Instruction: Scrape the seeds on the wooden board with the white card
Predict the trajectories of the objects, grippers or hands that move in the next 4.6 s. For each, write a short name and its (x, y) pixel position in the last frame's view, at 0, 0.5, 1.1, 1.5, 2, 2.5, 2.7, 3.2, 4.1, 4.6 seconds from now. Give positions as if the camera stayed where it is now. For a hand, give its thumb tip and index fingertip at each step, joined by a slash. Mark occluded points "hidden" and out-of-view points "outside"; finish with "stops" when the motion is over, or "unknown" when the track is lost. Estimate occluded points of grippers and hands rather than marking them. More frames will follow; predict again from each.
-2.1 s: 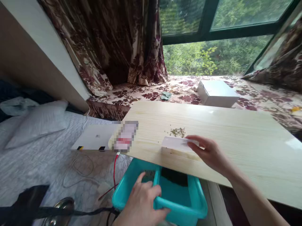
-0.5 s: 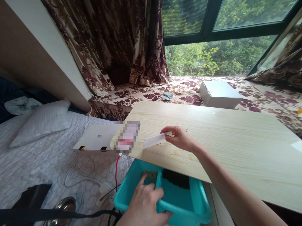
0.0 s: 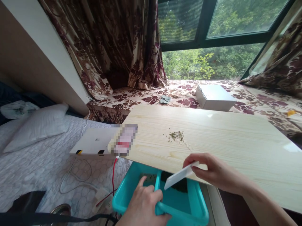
white plastic card: (181, 175) (203, 143) (200, 139) (200, 144) (211, 151) (220, 158) (225, 158) (227, 162) (211, 150) (207, 152)
teal two-compartment bin: (159, 194) (165, 189) (165, 190) (165, 190) (168, 192) (178, 203) (180, 211) (183, 205) (183, 208) (170, 202)
left hand: (166, 215)/(159, 203) (163, 197)/(166, 199) (167, 199)/(164, 198) (164, 197)/(164, 197) (166, 201)/(167, 200) outside/(180, 223) outside outside/(185, 211) outside/(187, 211) (181, 214)/(174, 211)
right hand: (192, 165)/(185, 168) (215, 144)/(211, 139) (209, 140)/(204, 136) (210, 146)/(204, 143) (224, 157)/(218, 149) (230, 164)/(225, 158) (236, 162)/(232, 156) (242, 164)/(236, 159) (225, 153)/(221, 147) (219, 156)/(216, 146)

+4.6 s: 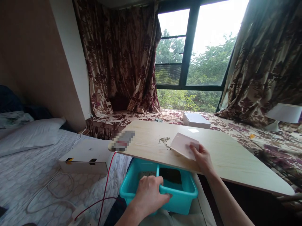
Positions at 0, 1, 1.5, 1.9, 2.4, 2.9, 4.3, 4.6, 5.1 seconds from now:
white plastic card: (184, 146) (184, 148) (180, 147) (183, 153) (196, 147) (189, 148) (188, 154) (184, 160) (186, 155)
teal two-compartment bin: (158, 185) (154, 187) (154, 187) (154, 186) (168, 192) (179, 195) stops
left hand: (167, 193)/(161, 193) (162, 187)/(156, 187) (161, 190)/(155, 190) (161, 190)/(155, 190) (179, 203)/(171, 196) (190, 210)/(182, 200) (191, 206)/(182, 197) (189, 205)/(181, 197) (189, 204)/(180, 197)
right hand: (191, 144)/(190, 142) (190, 145)/(189, 145) (186, 145)/(185, 144) (188, 148)/(187, 147) (201, 144)/(201, 143) (193, 147)/(192, 146) (193, 152)/(192, 150) (190, 157)/(188, 155) (192, 153)/(191, 151)

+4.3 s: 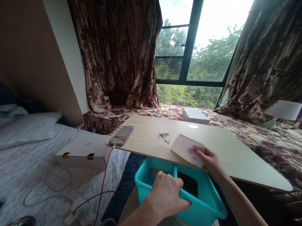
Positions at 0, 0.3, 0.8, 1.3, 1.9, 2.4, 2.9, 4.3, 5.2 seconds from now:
white plastic card: (188, 150) (184, 155) (186, 151) (183, 149) (181, 148) (190, 142) (182, 141) stops
teal two-compartment bin: (176, 191) (176, 191) (176, 190) (175, 191) (174, 191) (169, 190) (163, 184) (158, 186) (157, 186)
left hand: (190, 202)/(181, 193) (188, 200)/(180, 192) (188, 200)/(179, 192) (187, 201)/(178, 193) (186, 200)/(178, 193) (182, 200)/(174, 193) (173, 196)/(168, 188) (166, 195)/(160, 191) (165, 196)/(161, 191)
right hand: (193, 148)/(192, 146) (191, 153)/(188, 150) (192, 149)/(191, 146) (188, 147)/(187, 145) (186, 146)/(185, 145) (195, 142)/(194, 140) (188, 140)/(187, 140) stops

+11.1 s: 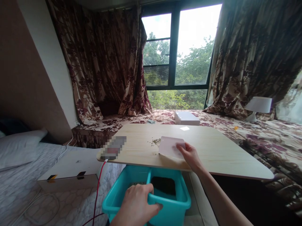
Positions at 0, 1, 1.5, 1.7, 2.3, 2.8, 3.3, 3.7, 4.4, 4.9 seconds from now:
white plastic card: (171, 148) (167, 150) (168, 156) (178, 148) (173, 143) (172, 144) (172, 145) (174, 143) (171, 146) (170, 145)
teal two-compartment bin: (148, 195) (144, 193) (143, 193) (145, 194) (154, 196) (154, 194) (155, 194) (155, 195) stops
left hand: (155, 204)/(152, 200) (153, 200)/(148, 201) (150, 197)/(145, 200) (153, 199)/(148, 200) (161, 213)/(157, 204) (163, 213)/(158, 203) (163, 211)/(159, 203) (161, 215)/(158, 203) stops
right hand: (176, 144)/(175, 144) (173, 147)/(171, 147) (173, 151)/(171, 151) (184, 146)/(183, 145) (177, 141)/(176, 141) (176, 142)/(175, 142) (175, 142)/(174, 142) (178, 141)/(177, 141) (176, 143)/(175, 142) (175, 142)/(173, 142)

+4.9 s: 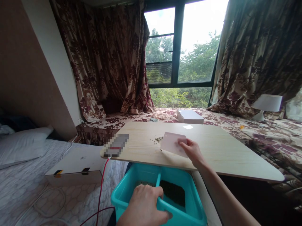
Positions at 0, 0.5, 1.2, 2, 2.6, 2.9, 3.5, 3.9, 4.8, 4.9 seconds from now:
white plastic card: (174, 144) (174, 145) (176, 146) (172, 145) (171, 144) (172, 144) (165, 145) (162, 148) (182, 145) (180, 146)
teal two-compartment bin: (158, 196) (158, 197) (158, 198) (150, 196) (147, 196) (146, 196) (143, 195) (136, 196) (168, 200) (169, 199)
left hand: (165, 213)/(162, 203) (166, 214)/(161, 205) (165, 215)/(162, 203) (157, 204)/(152, 200) (154, 200)/(150, 196) (153, 199)/(149, 196) (150, 197)/(147, 194) (143, 196)/(136, 198) (178, 213)/(171, 203) (179, 212)/(172, 202)
right hand: (179, 141)/(177, 141) (180, 142)/(178, 141) (181, 144)/(179, 143) (178, 143)/(176, 142) (175, 142)/(173, 141) (175, 141)/(174, 141) (169, 141)/(168, 141) (167, 145)/(166, 146) (186, 143)/(185, 142) (184, 144)/(183, 143)

